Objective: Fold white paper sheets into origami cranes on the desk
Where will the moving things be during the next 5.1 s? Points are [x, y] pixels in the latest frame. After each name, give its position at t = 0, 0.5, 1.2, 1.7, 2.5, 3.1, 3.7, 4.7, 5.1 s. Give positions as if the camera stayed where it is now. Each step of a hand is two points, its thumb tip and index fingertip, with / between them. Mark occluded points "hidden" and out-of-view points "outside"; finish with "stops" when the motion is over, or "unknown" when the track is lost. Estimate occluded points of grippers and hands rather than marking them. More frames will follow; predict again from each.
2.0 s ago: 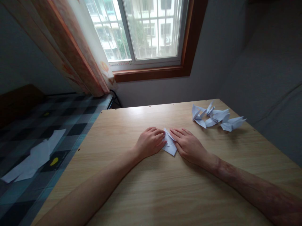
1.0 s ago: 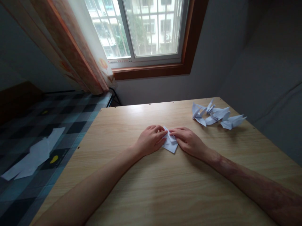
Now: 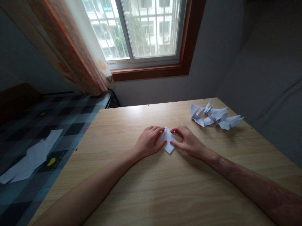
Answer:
partly folded white origami paper: [168, 141] [169, 141] [166, 141] [166, 139] [164, 140] [165, 131] [169, 133] [169, 136] [173, 147]
left hand: [166, 141]/[167, 131] [167, 140]/[168, 128] [170, 140]/[167, 134] [167, 140]/[165, 137] [166, 143]/[167, 138] [164, 131]/[162, 130] [169, 136]/[164, 135] [169, 134]/[167, 130] [173, 143]/[166, 148]
right hand: [171, 141]/[170, 132] [171, 141]/[172, 130] [170, 141]/[171, 133] [173, 143]/[168, 138] [171, 137]/[171, 139] [171, 134]/[177, 127] [170, 135]/[172, 135] [171, 135]/[173, 125] [170, 137]/[171, 140]

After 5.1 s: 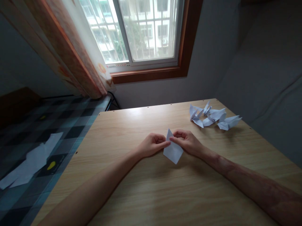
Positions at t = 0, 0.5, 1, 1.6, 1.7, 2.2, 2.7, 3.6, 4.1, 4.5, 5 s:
partly folded white origami paper: [173, 149] [172, 151] [169, 145] [167, 139] [167, 139] [166, 138] [166, 136] [164, 134] [167, 135] [170, 142] [171, 138]
left hand: [173, 144]/[166, 149] [170, 137]/[166, 141] [162, 128]/[162, 134] [160, 126]/[159, 136] [159, 125]/[159, 136] [157, 124]/[157, 135] [163, 129]/[159, 132] [161, 127]/[160, 132] [164, 129]/[164, 133] [167, 133]/[165, 141] [170, 139]/[169, 139]
right hand: [169, 139]/[171, 141] [167, 146]/[169, 149] [167, 148]/[175, 151] [168, 142]/[169, 140] [168, 142]/[168, 139] [168, 142]/[168, 134] [170, 142]/[168, 126] [170, 139]/[171, 130] [173, 137]/[172, 135] [170, 140]/[171, 143] [171, 137]/[170, 139]

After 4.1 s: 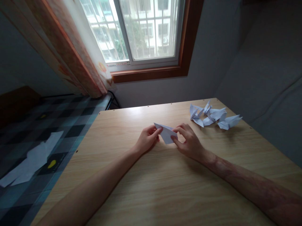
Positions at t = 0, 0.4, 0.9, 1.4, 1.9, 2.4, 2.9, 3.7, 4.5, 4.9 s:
partly folded white origami paper: [167, 134] [170, 141] [171, 137] [172, 136] [169, 137] [169, 137] [169, 137] [166, 139] [167, 135] [167, 135]
left hand: [164, 128]/[164, 132] [167, 132]/[165, 141] [170, 138]/[169, 138] [171, 141]/[170, 139] [169, 141]/[171, 137] [170, 139]/[168, 138] [169, 135]/[168, 136] [166, 150]/[167, 141] [163, 138]/[162, 137] [163, 140]/[168, 140]
right hand: [173, 136]/[172, 134] [170, 139]/[171, 142] [171, 136]/[170, 138] [171, 135]/[170, 138] [170, 136]/[172, 140] [173, 133]/[171, 139] [171, 136]/[171, 126] [170, 143]/[168, 141] [172, 139]/[171, 138] [172, 139]/[170, 141]

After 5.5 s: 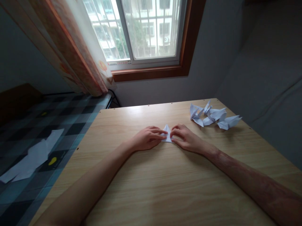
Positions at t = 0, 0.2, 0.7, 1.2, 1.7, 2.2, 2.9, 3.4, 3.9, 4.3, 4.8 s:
partly folded white origami paper: [167, 134] [168, 134] [167, 136] [167, 136] [167, 137] [167, 140] [167, 141] [167, 143] [167, 140] stops
left hand: [162, 141]/[170, 140] [162, 140]/[168, 138] [167, 141]/[166, 139] [165, 144]/[166, 138] [166, 146]/[168, 132] [166, 143]/[164, 143] [165, 141]/[163, 139] [168, 152]/[170, 137] [163, 149]/[168, 136] [166, 152]/[164, 142] [167, 149]/[165, 143]
right hand: [172, 140]/[170, 139] [171, 143]/[170, 140] [173, 141]/[168, 142] [174, 138]/[169, 135] [174, 139]/[169, 135] [172, 141]/[171, 137] [176, 147]/[172, 149] [173, 144]/[171, 144] [178, 138]/[169, 135] [175, 141]/[167, 134] [174, 142]/[167, 134]

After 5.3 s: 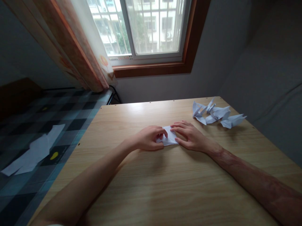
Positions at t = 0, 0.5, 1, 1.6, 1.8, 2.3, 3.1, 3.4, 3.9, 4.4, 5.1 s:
partly folded white origami paper: [169, 136] [168, 132] [163, 131] [158, 129] [158, 128] [161, 128] [168, 130] [168, 129] [167, 129] [167, 128] [164, 130]
left hand: [163, 145]/[167, 140] [162, 139]/[160, 140] [159, 132]/[155, 132] [151, 130]/[151, 127] [149, 123]/[149, 125] [155, 120]/[154, 118] [162, 132]/[163, 133] [161, 134]/[163, 133] [163, 139]/[164, 133] [165, 129]/[162, 129] [156, 121]/[155, 123]
right hand: [176, 139]/[169, 132] [176, 137]/[176, 134] [175, 141]/[167, 140] [174, 143]/[166, 139] [175, 143]/[167, 139] [174, 142]/[168, 140] [171, 147]/[164, 138] [171, 149]/[163, 138] [171, 150]/[162, 137] [173, 148]/[165, 139] [175, 135]/[168, 129]

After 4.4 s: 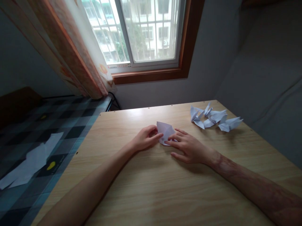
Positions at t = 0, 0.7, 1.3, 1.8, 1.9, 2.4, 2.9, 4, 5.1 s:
partly folded white origami paper: [166, 133] [163, 135] [165, 134] [164, 137] [163, 138] [162, 138] [160, 141] [169, 151] [172, 149]
left hand: [164, 134]/[162, 134] [155, 127]/[154, 128] [159, 130]/[155, 134] [158, 129]/[153, 136] [156, 127]/[152, 136] [153, 125]/[152, 131] [153, 123]/[150, 130] [167, 152]/[168, 146] [169, 161]/[176, 155]
right hand: [173, 154]/[164, 144] [174, 141]/[167, 134] [175, 140]/[166, 133] [173, 144]/[166, 133] [172, 146]/[164, 136] [170, 153]/[162, 140] [170, 155]/[161, 144] [171, 147]/[167, 144] [174, 141]/[172, 128]

